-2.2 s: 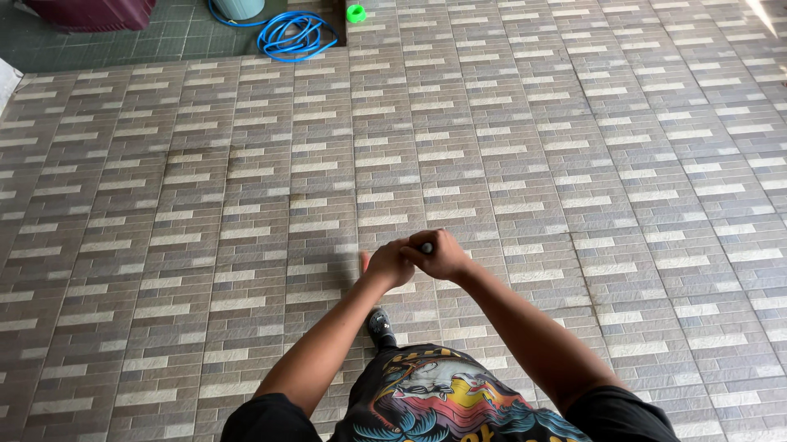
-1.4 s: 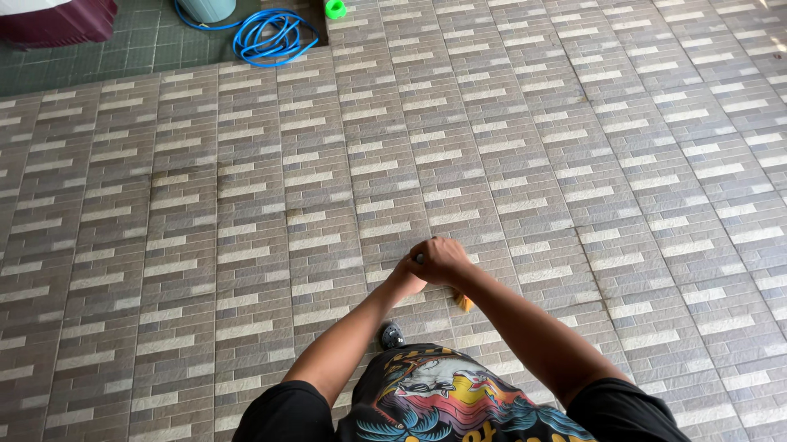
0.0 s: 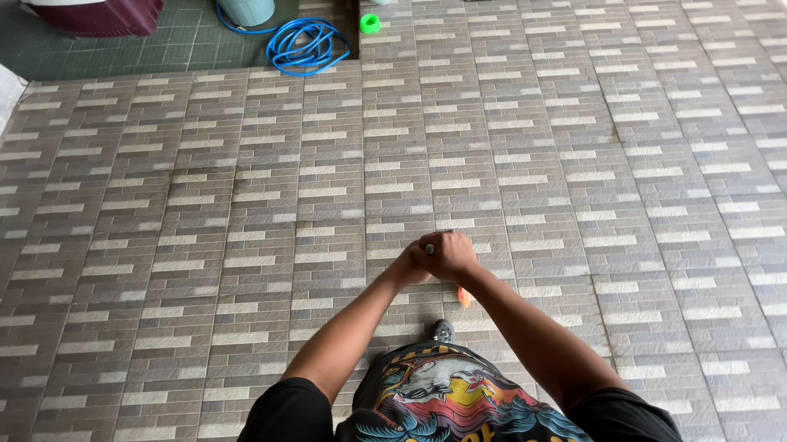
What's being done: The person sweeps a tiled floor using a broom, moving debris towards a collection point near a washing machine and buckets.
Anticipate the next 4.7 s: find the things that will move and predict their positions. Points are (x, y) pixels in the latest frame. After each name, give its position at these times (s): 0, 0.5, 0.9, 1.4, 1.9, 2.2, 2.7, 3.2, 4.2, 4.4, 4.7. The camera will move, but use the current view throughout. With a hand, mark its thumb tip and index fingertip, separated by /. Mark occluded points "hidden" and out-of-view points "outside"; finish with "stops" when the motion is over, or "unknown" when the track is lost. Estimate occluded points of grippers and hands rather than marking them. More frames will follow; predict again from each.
orange-headed broom with a long gray handle: (461, 292) (366, 246) (439, 264) (466, 233) (362, 193) (421, 202) (387, 160) (343, 140) (329, 123) (344, 121) (418, 138)
left hand: (437, 258)/(443, 255) (419, 234)/(424, 232) (452, 235)/(449, 242) (464, 208)/(462, 209) (416, 191)/(417, 186) (421, 185)/(423, 181) (401, 140)/(400, 145) (383, 150)/(383, 151) (377, 122)/(379, 124) (389, 123)/(388, 125) (414, 124)/(417, 121)
right hand: (412, 249)/(419, 249) (419, 225)/(424, 230) (436, 224)/(443, 234) (451, 190)/(456, 194) (406, 180)/(413, 188) (394, 159)/(401, 164) (379, 108)/(387, 116) (363, 125)/(372, 136) (363, 101)/(372, 110) (370, 99)/(379, 109) (386, 94)/(394, 100)

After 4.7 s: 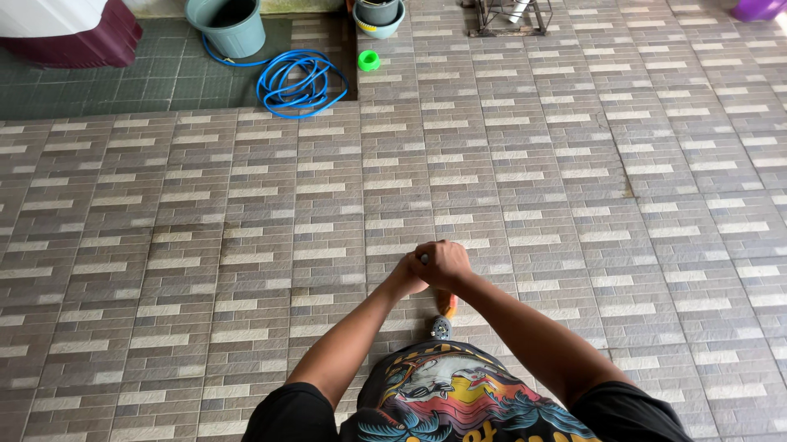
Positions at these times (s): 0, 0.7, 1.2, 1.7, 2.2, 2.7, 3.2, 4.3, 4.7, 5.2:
orange-headed broom with a long gray handle: (445, 300) (376, 232) (471, 254) (377, 198) (412, 203) (378, 165) (345, 147) (336, 121) (424, 119) (382, 66)
left hand: (437, 267)/(439, 260) (430, 230)/(430, 228) (455, 231)/(456, 225) (425, 191)/(424, 190) (422, 190)/(416, 204) (405, 143)/(409, 143) (384, 161)/(382, 162) (383, 120)/(386, 120) (429, 109)/(426, 102) (421, 80)/(418, 80)
right hand: (409, 259)/(418, 260) (426, 222)/(433, 231) (432, 217)/(439, 221) (424, 178)/(424, 192) (406, 157)/(408, 165) (392, 119)/(392, 124) (373, 130)/(377, 142) (377, 96)/(379, 108) (401, 80)/(405, 87) (412, 56)/(420, 59)

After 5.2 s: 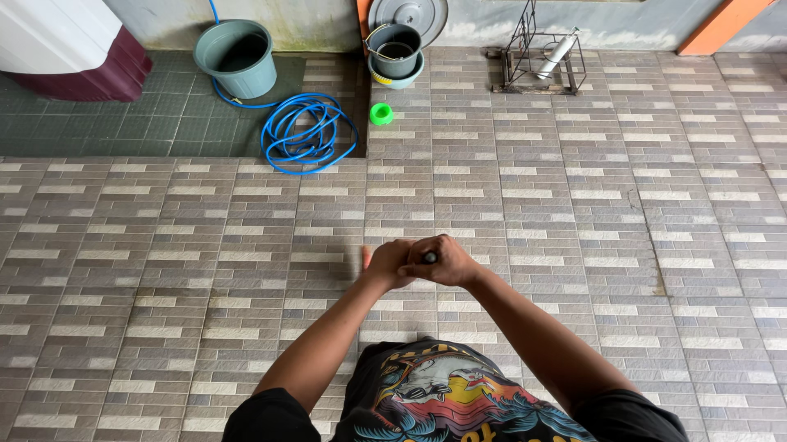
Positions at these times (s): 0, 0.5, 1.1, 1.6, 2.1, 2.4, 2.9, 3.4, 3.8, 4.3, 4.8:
orange-headed broom with a long gray handle: (368, 259) (394, 250) (387, 227) (351, 175) (379, 195) (324, 157) (390, 182) (415, 110) (363, 121) (452, 124) (379, 88)
left hand: (418, 264)/(414, 260) (424, 261)/(424, 256) (407, 200)/(410, 199) (390, 186)/(392, 183) (393, 174)/(392, 175) (376, 163)/(379, 159) (403, 166)/(403, 169) (413, 124)/(413, 126) (411, 123)/(410, 124) (446, 115)/(443, 116) (426, 93)/(427, 95)
right hand: (403, 273)/(414, 273) (408, 252)/(415, 253) (390, 186)/(409, 194) (378, 173)/(384, 176) (379, 152)/(387, 159) (365, 153)/(381, 158) (382, 148)/(385, 153) (403, 108)/(415, 110) (403, 111)/(411, 116) (428, 84)/(428, 85) (418, 76)/(434, 84)

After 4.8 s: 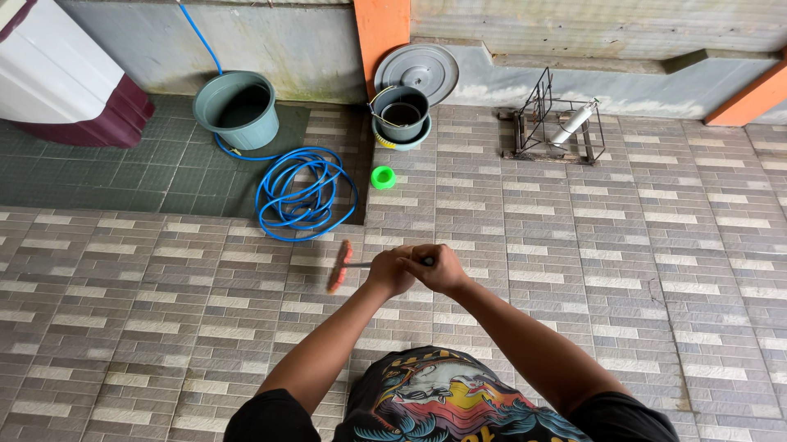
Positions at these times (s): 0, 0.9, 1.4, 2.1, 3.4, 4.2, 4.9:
orange-headed broom with a long gray handle: (355, 265) (407, 273) (349, 222) (366, 210) (346, 150) (449, 100) (415, 106)
left hand: (414, 264)/(415, 263) (426, 249)/(422, 244) (399, 227)/(400, 223) (394, 192)/(392, 189) (393, 162)/(397, 157) (452, 115)/(452, 114) (452, 115)/(453, 115)
right hand: (401, 263)/(420, 272) (398, 244)/(416, 240) (380, 212)/(393, 221) (371, 169)/(386, 176) (384, 141)/(397, 147) (434, 92)/(434, 87) (445, 94)/(458, 97)

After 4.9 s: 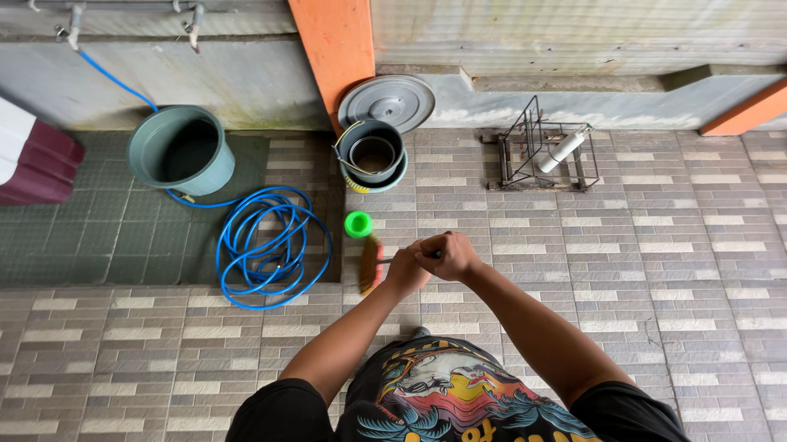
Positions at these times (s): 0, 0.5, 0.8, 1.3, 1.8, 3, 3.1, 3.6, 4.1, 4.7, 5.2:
orange-headed broom with a long gray handle: (381, 262) (447, 208) (429, 184) (489, 107) (464, 60) (497, 55) (499, 55) (520, 77) (517, 58) (536, 78) (511, 100)
left hand: (429, 260)/(431, 257) (480, 226)/(482, 227) (471, 200)/(475, 195) (482, 141)/(488, 135) (487, 93)/(488, 96) (503, 106)/(505, 94) (507, 100)/(511, 80) (541, 115)/(528, 101) (532, 101)/(526, 85) (557, 115)/(548, 106) (532, 137)/(528, 122)
right hand: (419, 256)/(436, 260) (471, 218)/(479, 223) (471, 183)/(477, 187) (472, 115)/(480, 121) (477, 73)/(483, 83) (496, 74)/(502, 78) (499, 79)/(503, 83) (529, 92)/(533, 98) (531, 79)/(531, 80) (554, 91)/(552, 92) (527, 112)/(529, 115)

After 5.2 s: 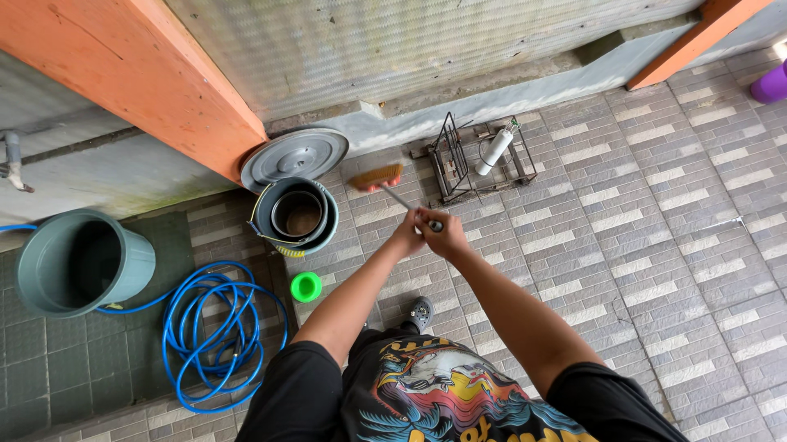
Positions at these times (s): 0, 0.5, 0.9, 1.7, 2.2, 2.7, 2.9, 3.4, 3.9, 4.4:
orange-headed broom with a long gray handle: (398, 199) (408, 213) (410, 213) (403, 213) (349, 191) (351, 265) (350, 261) (350, 254) (392, 273) (443, 297)
left hand: (435, 231)/(427, 210) (445, 260)/(437, 237) (454, 255)/(443, 237) (434, 237)/(432, 224) (380, 239)/(371, 205) (378, 297)/(384, 267) (381, 290)/(384, 267) (396, 282)/(394, 266) (440, 294)/(437, 282) (473, 326)/(472, 310)
right hand: (416, 221)/(421, 220) (432, 254)/(436, 251) (434, 251)/(435, 248) (411, 235)/(415, 234) (362, 223)/(368, 221) (353, 281)/(363, 282) (354, 282)/(361, 282) (366, 277)/(374, 278) (411, 304)/(416, 303) (459, 329)/(467, 328)

